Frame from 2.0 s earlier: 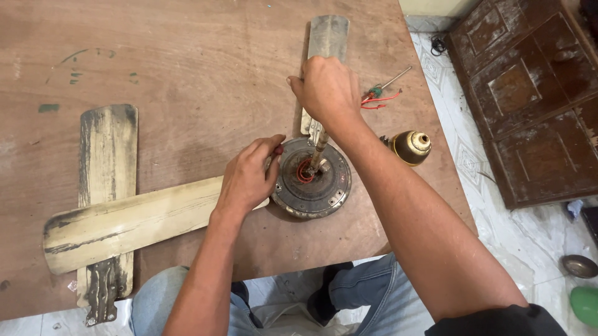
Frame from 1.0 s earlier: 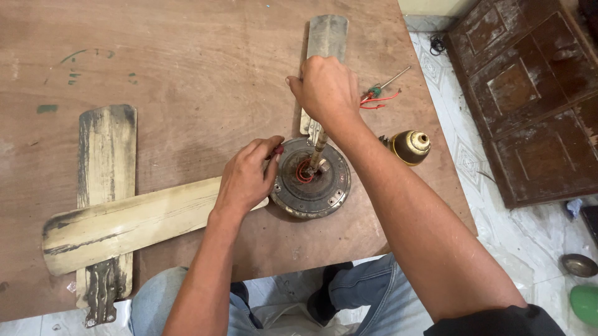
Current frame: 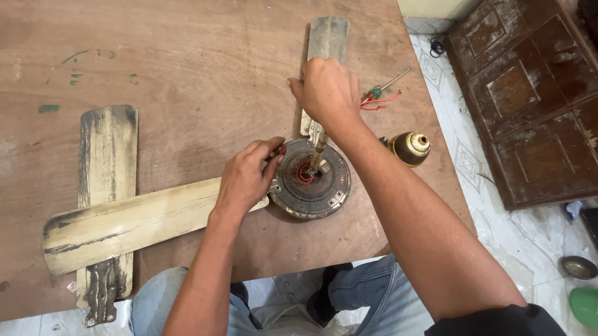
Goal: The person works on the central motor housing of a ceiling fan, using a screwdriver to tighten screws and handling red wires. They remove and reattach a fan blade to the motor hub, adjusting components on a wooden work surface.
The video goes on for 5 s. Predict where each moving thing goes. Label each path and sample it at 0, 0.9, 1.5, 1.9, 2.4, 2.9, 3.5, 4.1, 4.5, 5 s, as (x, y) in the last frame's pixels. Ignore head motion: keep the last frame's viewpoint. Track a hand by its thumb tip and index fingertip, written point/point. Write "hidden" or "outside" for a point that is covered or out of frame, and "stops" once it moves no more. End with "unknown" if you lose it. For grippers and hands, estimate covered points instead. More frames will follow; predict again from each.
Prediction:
red-handled screwdriver: (280, 151) (281, 153) (281, 153) (279, 152) (281, 154) (278, 155) (276, 156) (273, 158) (273, 160) (269, 160)
left hand: (281, 157)/(282, 139) (285, 160)/(285, 139) (282, 159)/(283, 139) (281, 160)/(282, 140) (283, 162)/(284, 142) (282, 163)/(280, 146) (282, 163)/(282, 142) (280, 165)/(274, 152) (285, 167)/(270, 156) (285, 165)/(263, 161)

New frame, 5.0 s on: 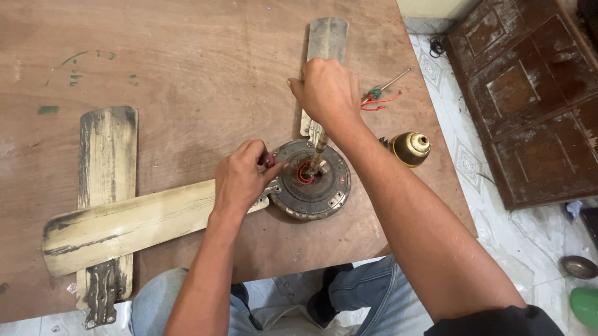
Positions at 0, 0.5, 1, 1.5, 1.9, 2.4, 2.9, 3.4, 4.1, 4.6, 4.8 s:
red-handled screwdriver: (268, 161) (247, 192) (230, 216) (228, 226) (271, 226) (283, 258) stops
left hand: (284, 165)/(263, 162) (254, 154)/(255, 147) (274, 178)/(276, 173) (275, 167)/(273, 162) (282, 179)/(280, 173) (294, 218)/(289, 211) (294, 219)/(289, 212) (293, 216)/(291, 214) (298, 217)/(296, 219) stops
right hand: (290, 83)/(309, 89) (290, 84)/(309, 88) (291, 83)/(310, 88) (291, 84)/(309, 88) (291, 79)/(315, 80) (303, 220)/(297, 208) (300, 219)/(295, 212) (300, 218)/(298, 213) stops

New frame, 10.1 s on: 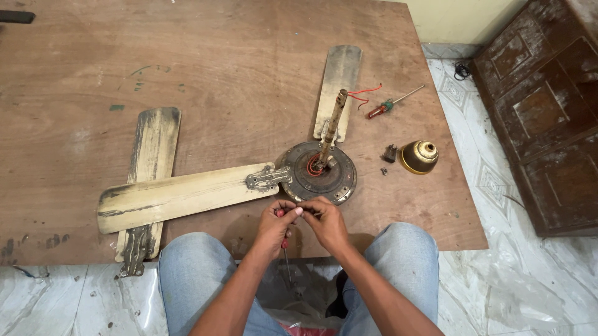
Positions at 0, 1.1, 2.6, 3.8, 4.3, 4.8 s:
red-handled screwdriver: (284, 244) (286, 243) (283, 219) (287, 213) (284, 211) (274, 208)
small metal screw: (301, 208) (301, 206) (304, 212) (379, 176) (383, 177) hidden
left hand: (300, 211)/(295, 207) (298, 208)/(298, 205) (299, 214)/(301, 212) (291, 218)/(294, 205) (287, 217)/(287, 202) (277, 209)/(273, 195)
right hand: (303, 213)/(300, 205) (304, 210)/(302, 204) (309, 214)/(308, 203) (386, 179)/(386, 174) (389, 189)/(395, 180) (342, 96)/(354, 82)

